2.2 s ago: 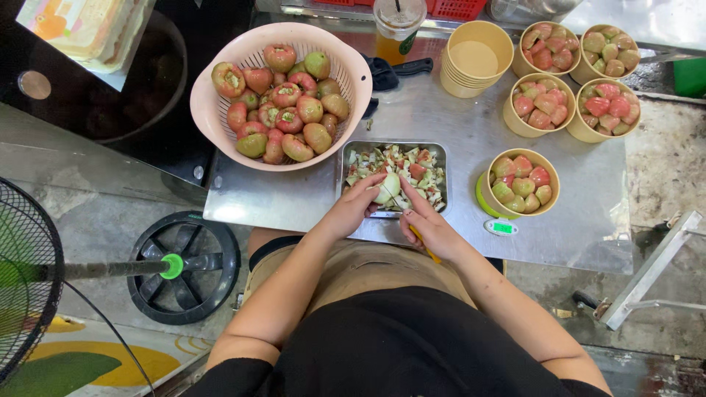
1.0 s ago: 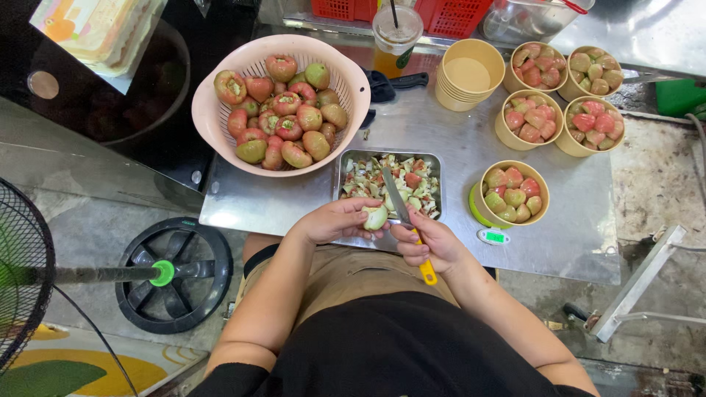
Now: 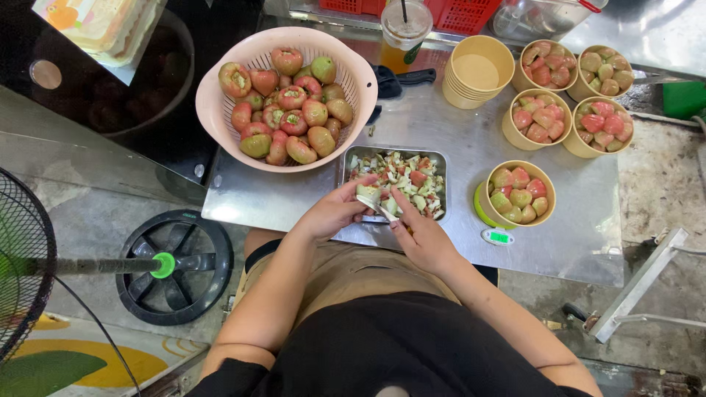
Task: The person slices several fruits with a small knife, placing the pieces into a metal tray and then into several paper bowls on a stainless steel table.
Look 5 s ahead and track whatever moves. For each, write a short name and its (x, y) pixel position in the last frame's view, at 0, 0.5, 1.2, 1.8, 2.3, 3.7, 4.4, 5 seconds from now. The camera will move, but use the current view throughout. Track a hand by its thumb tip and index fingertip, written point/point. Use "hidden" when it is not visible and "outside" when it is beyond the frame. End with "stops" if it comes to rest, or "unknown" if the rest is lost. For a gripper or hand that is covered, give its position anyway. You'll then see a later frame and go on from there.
small knife with yellow handle: (389, 216) (382, 208) (382, 203) (399, 207) (413, 191) (530, 166) (385, 192) (395, 184)
pale green rose apple piece: (368, 196) (377, 196) (382, 205) (377, 201) (395, 199) (523, 186) stops
left hand: (366, 207)/(378, 179) (378, 210)/(388, 185) (385, 215)/(393, 202) (371, 210)/(386, 199) (383, 214)/(392, 184) (385, 214)/(390, 197) (355, 193)/(351, 176) (360, 199)/(359, 189)
right hand: (395, 226)/(396, 187) (396, 222)/(390, 182) (394, 212)/(393, 197) (401, 193)/(393, 199) (396, 198)/(394, 191) (517, 186)/(525, 180) (391, 213)/(401, 204) (393, 210)/(401, 194)

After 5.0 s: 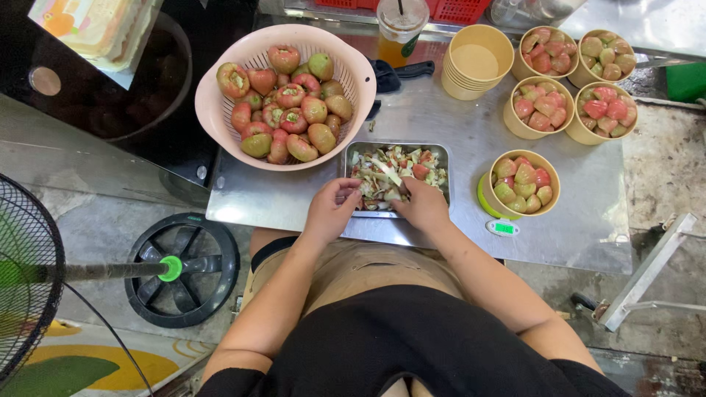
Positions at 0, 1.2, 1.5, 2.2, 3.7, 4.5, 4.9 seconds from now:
small knife with yellow handle: (394, 179) (392, 183) (399, 183) (420, 180) (533, 174) (481, 222) (486, 233)
greenish rose apple wedge: (393, 194) (381, 181) (385, 186) (409, 185) (524, 188) hidden hidden
left hand: (359, 195)/(358, 185) (374, 173)/(390, 167) (378, 179)/(393, 174) (398, 198)/(400, 178) (376, 186)/(383, 198) (239, 72)/(222, 45) (302, 89)/(287, 79)
right hand: (393, 205)/(400, 189) (398, 196)/(391, 169) (393, 188)/(393, 180) (405, 184)/(404, 177) (518, 188)/(530, 185) (466, 234)/(476, 208) (472, 246)/(482, 222)

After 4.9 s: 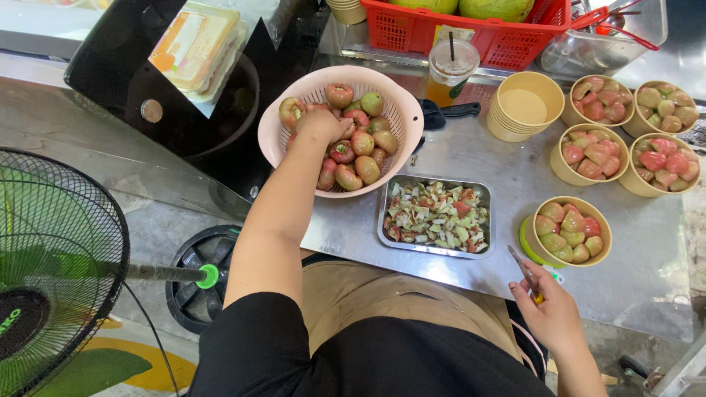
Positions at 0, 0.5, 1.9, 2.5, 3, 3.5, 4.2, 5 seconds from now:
small knife with yellow handle: (528, 277) (522, 281) (456, 263) (446, 251) (445, 249) (455, 252) (444, 249) (456, 238)
pinkish-brown whole rose apple: (347, 178) (351, 179) (428, 225) (433, 227) (431, 230) (416, 221) (430, 235) hidden
left hand: (351, 124)/(339, 114) (351, 189)/(352, 174) (413, 205)/(437, 209) (442, 231)/(440, 219) (441, 226)/(443, 224) (423, 218)/(424, 213) (442, 248)/(437, 222) (416, 224)/(427, 211)
right hand: (513, 288)/(524, 265) (508, 293)/(519, 269) (461, 253)/(448, 221) (444, 254)/(444, 224) (439, 254)/(442, 228) (458, 238)/(449, 242) (441, 250)/(437, 220) (455, 234)/(459, 217)

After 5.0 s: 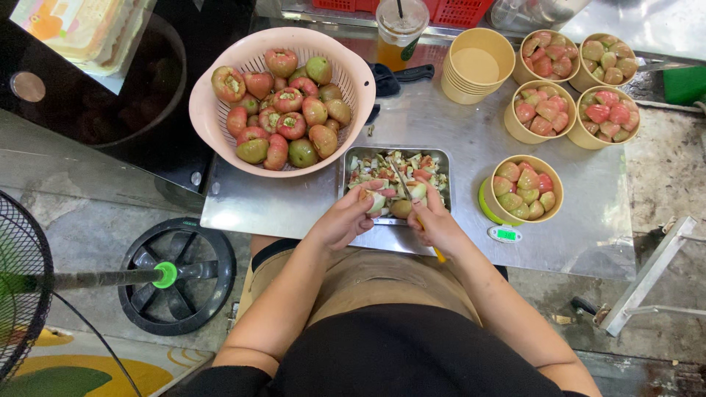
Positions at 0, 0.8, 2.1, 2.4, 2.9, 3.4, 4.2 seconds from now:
small knife with yellow handle: (414, 207) (392, 206) (373, 206) (401, 214) (407, 203) (519, 208) (469, 201)
light green rose apple chunk: (373, 202) (380, 204) (375, 213) (378, 210) (382, 205) (501, 191) (528, 199)
left hand: (372, 197)/(383, 182) (382, 213)/(390, 185) (385, 225)/(385, 213) (377, 218)/(388, 213) (379, 221)/(381, 191) (370, 214)/(388, 189) (366, 212)/(365, 182)
right hand: (413, 203)/(415, 186) (398, 214)/(387, 197) (387, 215)/(381, 205) (403, 202)/(392, 203) (395, 196)/(392, 189) (493, 200)/(505, 182) (454, 214)/(466, 195)

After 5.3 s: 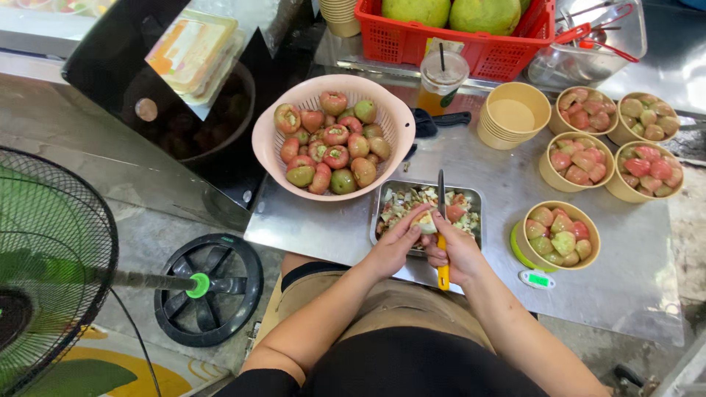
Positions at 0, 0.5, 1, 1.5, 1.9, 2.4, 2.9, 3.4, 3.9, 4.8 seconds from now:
small knife with yellow handle: (442, 228) (409, 217) (411, 210) (420, 231) (409, 232) (440, 237) (446, 234) (624, 227) (596, 212) (425, 230)
tan-pink rose apple chunk: (425, 222) (403, 206) (402, 214) (400, 222) (402, 226) (410, 236) (422, 234) (588, 212) (568, 220) (576, 223)
left hand: (419, 228)/(429, 207) (395, 209)/(402, 192) (404, 217)/(406, 197) (405, 229)/(407, 203) (411, 235)/(418, 219) (409, 245)/(421, 230) (417, 247)/(424, 217) (421, 249)/(420, 213) (423, 247)/(424, 220) (389, 224)/(383, 200)
right hand: (440, 213)/(428, 228) (423, 237)/(423, 206) (420, 230)/(419, 212) (432, 239)/(437, 205) (422, 245)/(412, 214) (439, 230)/(432, 227) (437, 225)/(430, 221) (598, 215)/(606, 215) (577, 223)/(580, 216) (429, 248)/(429, 228)

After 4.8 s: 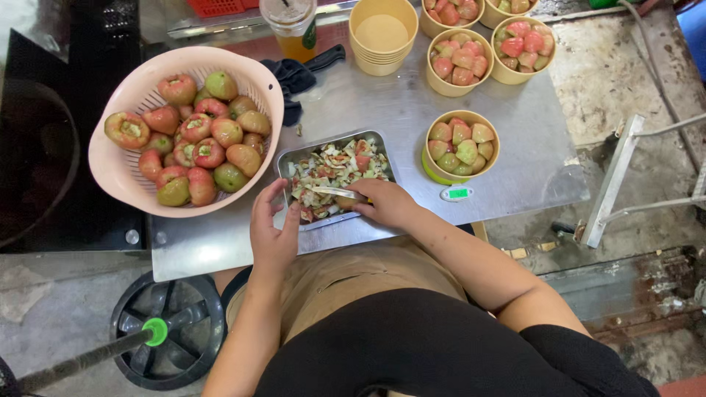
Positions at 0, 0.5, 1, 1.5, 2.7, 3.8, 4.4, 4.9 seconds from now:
small knife with yellow handle: (344, 193) (350, 180) (349, 199) (339, 197) (325, 208) (315, 194) (358, 177) (363, 182)
olive-brown rose apple half: (349, 201) (333, 206) (327, 199) (332, 198) (317, 213) (299, 187) (309, 187) (332, 196)
left hand: (298, 206)/(282, 182) (325, 203)/(335, 194) (315, 195)/(328, 184) (322, 191)/(334, 183) (337, 215)/(343, 194) (307, 191)/(304, 171) (319, 182)/(317, 162) (335, 213)/(329, 182)
right hand: (354, 209)/(347, 190) (336, 193)/(339, 168) (350, 209)/(340, 181) (342, 201)/(335, 181) (342, 217)/(327, 197) (331, 205)/(311, 178) (356, 172)/(345, 141) (346, 193)/(345, 182)

